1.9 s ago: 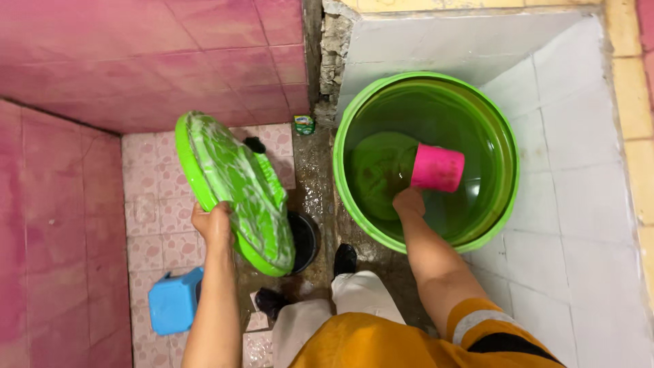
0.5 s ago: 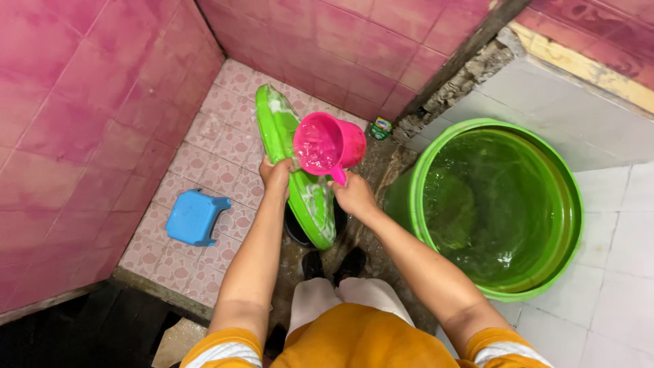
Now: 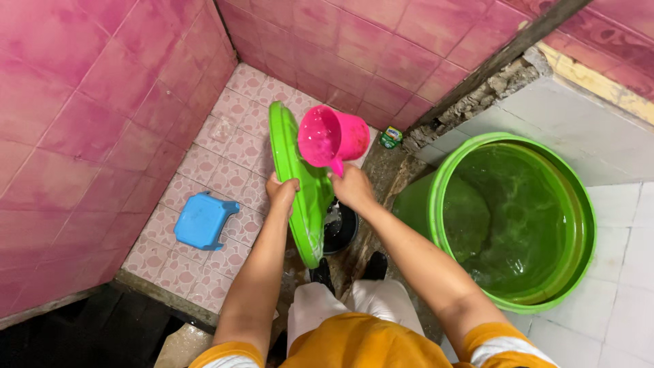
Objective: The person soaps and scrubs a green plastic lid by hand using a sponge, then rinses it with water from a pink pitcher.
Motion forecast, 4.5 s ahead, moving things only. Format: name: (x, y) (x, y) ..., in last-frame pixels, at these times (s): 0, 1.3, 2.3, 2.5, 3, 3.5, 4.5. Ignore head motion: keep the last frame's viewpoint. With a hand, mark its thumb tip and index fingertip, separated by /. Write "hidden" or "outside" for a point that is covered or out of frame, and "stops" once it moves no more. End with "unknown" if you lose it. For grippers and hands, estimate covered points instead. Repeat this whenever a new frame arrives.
green plastic lid: (298, 184) (265, 144) (274, 169) (274, 170) (277, 168) (302, 165) (344, 173)
pink plastic pitcher: (333, 137) (326, 148) (379, 144) (406, 148) (370, 146) (502, 201) (462, 196)
left hand: (297, 183)/(292, 171) (264, 152)/(253, 140) (244, 196)/(241, 177) (243, 198)/(239, 178) (247, 201)/(243, 179) (279, 188)/(279, 171) (360, 211)/(353, 199)
right hand: (330, 174)/(336, 169) (334, 191)/(343, 185) (367, 183)/(374, 178) (384, 181)/(393, 178) (359, 194)/(365, 185) (458, 212)/(465, 216) (443, 221)/(444, 231)

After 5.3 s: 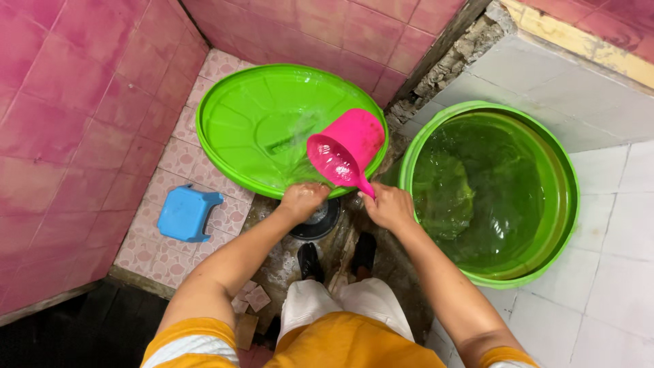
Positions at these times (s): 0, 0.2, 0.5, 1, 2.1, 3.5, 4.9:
green plastic lid: (288, 131) (271, 146) (275, 165) (276, 174) (281, 150) (253, 145) (274, 173)
pink plastic pitcher: (345, 148) (355, 138) (377, 131) (388, 137) (410, 131) (355, 152) (377, 141)
left hand: (318, 195)/(321, 194) (311, 197)/(315, 194) (300, 202)/(305, 194) (295, 194)/(289, 178) (298, 202)/(303, 199) (304, 195)/(306, 191) (284, 209)/(291, 200)
right hand: (362, 193)/(369, 192) (367, 187)/(374, 187) (376, 176)/(382, 174) (385, 174)/(389, 178) (392, 185)/(395, 181) (373, 190)/(377, 188) (377, 185)/(381, 190)

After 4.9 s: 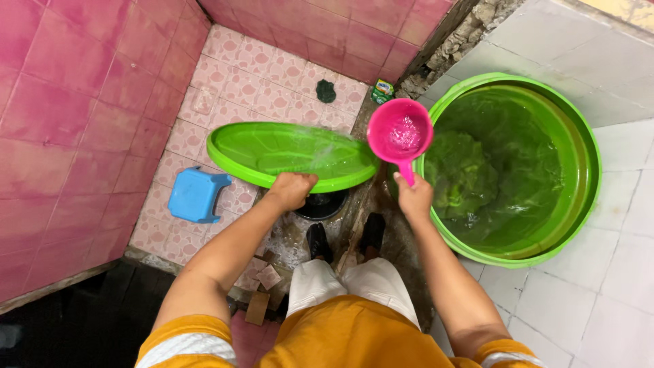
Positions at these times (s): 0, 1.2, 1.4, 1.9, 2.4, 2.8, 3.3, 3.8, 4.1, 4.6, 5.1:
green plastic lid: (293, 156) (269, 144) (265, 148) (268, 156) (287, 155) (291, 163) (299, 164) (318, 169) (360, 179) (358, 221) (429, 227)
pink plastic pitcher: (400, 131) (362, 130) (387, 118) (418, 123) (427, 132) (478, 202) (426, 189) (443, 179) (506, 190) (569, 247) (568, 254)
left hand: (301, 193)/(308, 185) (227, 143)/(230, 137) (225, 143)/(230, 140) (256, 149)/(253, 143) (287, 152)/(282, 145) (291, 159)/(284, 153) (297, 164)/(288, 158) (318, 160)/(307, 152) (363, 167)/(354, 152) (378, 208)/(371, 186) (431, 233)/(435, 215)
right hand: (396, 175)/(400, 180) (364, 180)/(370, 180) (373, 166)/(379, 167) (389, 170)/(394, 167) (394, 179)/(396, 173) (441, 211)/(447, 218) (402, 209)/(411, 210) (421, 204)/(425, 213) (471, 222)/(473, 231) (523, 280)/(526, 293) (527, 283)/(529, 296)

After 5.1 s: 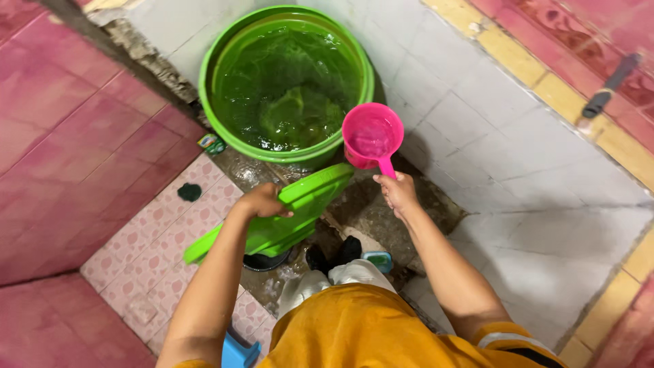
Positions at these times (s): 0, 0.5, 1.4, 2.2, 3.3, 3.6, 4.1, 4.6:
green plastic lid: (278, 217) (314, 144) (379, 79) (399, 51) (399, 30) (417, 81) stops
pink plastic pitcher: (372, 135) (391, 121) (428, 125) (438, 125) (425, 122) (419, 121) (367, 127) (284, 136)
left hand: (289, 216)/(286, 201) (317, 174)/(311, 166) (365, 118)/(355, 112) (374, 90)/(368, 87) (375, 83)/(361, 71) (390, 100)/(379, 103) (355, 135)/(351, 127) (270, 154)/(263, 124)
right hand: (377, 177)/(386, 183) (390, 163)/(398, 169) (421, 157)/(427, 162) (430, 153)/(434, 156) (420, 152)/(423, 156) (415, 154)/(419, 158) (384, 167)/(389, 169) (321, 157)/(328, 168)

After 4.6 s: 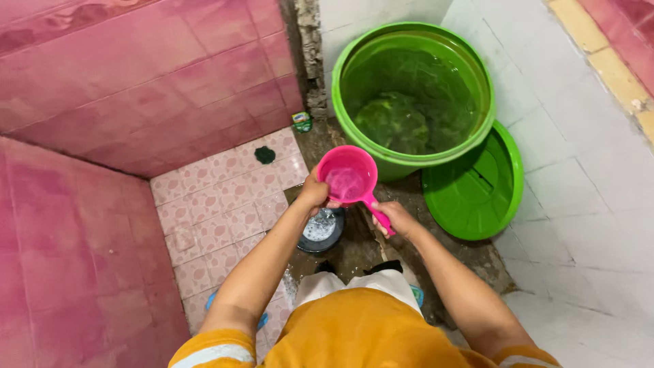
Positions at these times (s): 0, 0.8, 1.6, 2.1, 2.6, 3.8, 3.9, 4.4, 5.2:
pink plastic pitcher: (346, 176) (317, 152) (322, 145) (306, 161) (254, 155) (266, 122) (275, 120) (266, 154) (207, 158)
left hand: (328, 189)/(331, 160) (298, 159)/(294, 133) (310, 159)/(299, 135) (288, 175)/(289, 171) (238, 171)/(236, 168) (250, 138)/(254, 135) (257, 137)/(258, 133) (243, 169)/(242, 167) (212, 185)/(213, 181)
right hand: (372, 205)/(375, 217) (328, 129)/(327, 142) (344, 124)/(345, 149) (322, 170)/(328, 172) (264, 172)/(269, 169) (268, 150)/(274, 145) (277, 146)/(283, 142) (272, 182)/(274, 174) (236, 194)/(224, 183)

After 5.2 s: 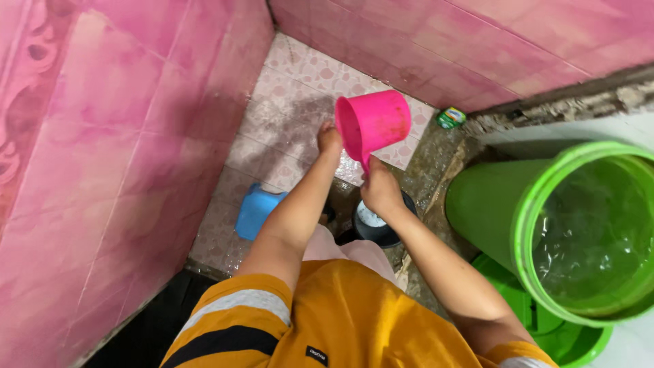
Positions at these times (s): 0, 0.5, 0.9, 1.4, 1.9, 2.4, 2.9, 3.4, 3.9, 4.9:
pink plastic pitcher: (372, 124) (500, 148) (530, 209) (552, 217) (527, 194) (545, 168) (593, 138) (456, 115) (447, 123) (459, 178)
left hand: (333, 125)/(334, 120) (427, 145)/(433, 137) (419, 165)/(425, 154) (451, 185)/(454, 172) (488, 182)/(491, 174) (471, 174)/(473, 164) (444, 126)/(450, 117) (424, 89)/(426, 88) (431, 114)/(442, 100) (448, 161)/(454, 155)
right hand: (371, 182)/(367, 161) (439, 207)/(464, 176) (479, 226)/(497, 217) (519, 222)/(523, 226) (507, 201)/(502, 204) (534, 188)/(521, 194) (548, 179)/(537, 185) (437, 157)/(436, 161) (431, 161)/(434, 162) (446, 189)/(448, 194)

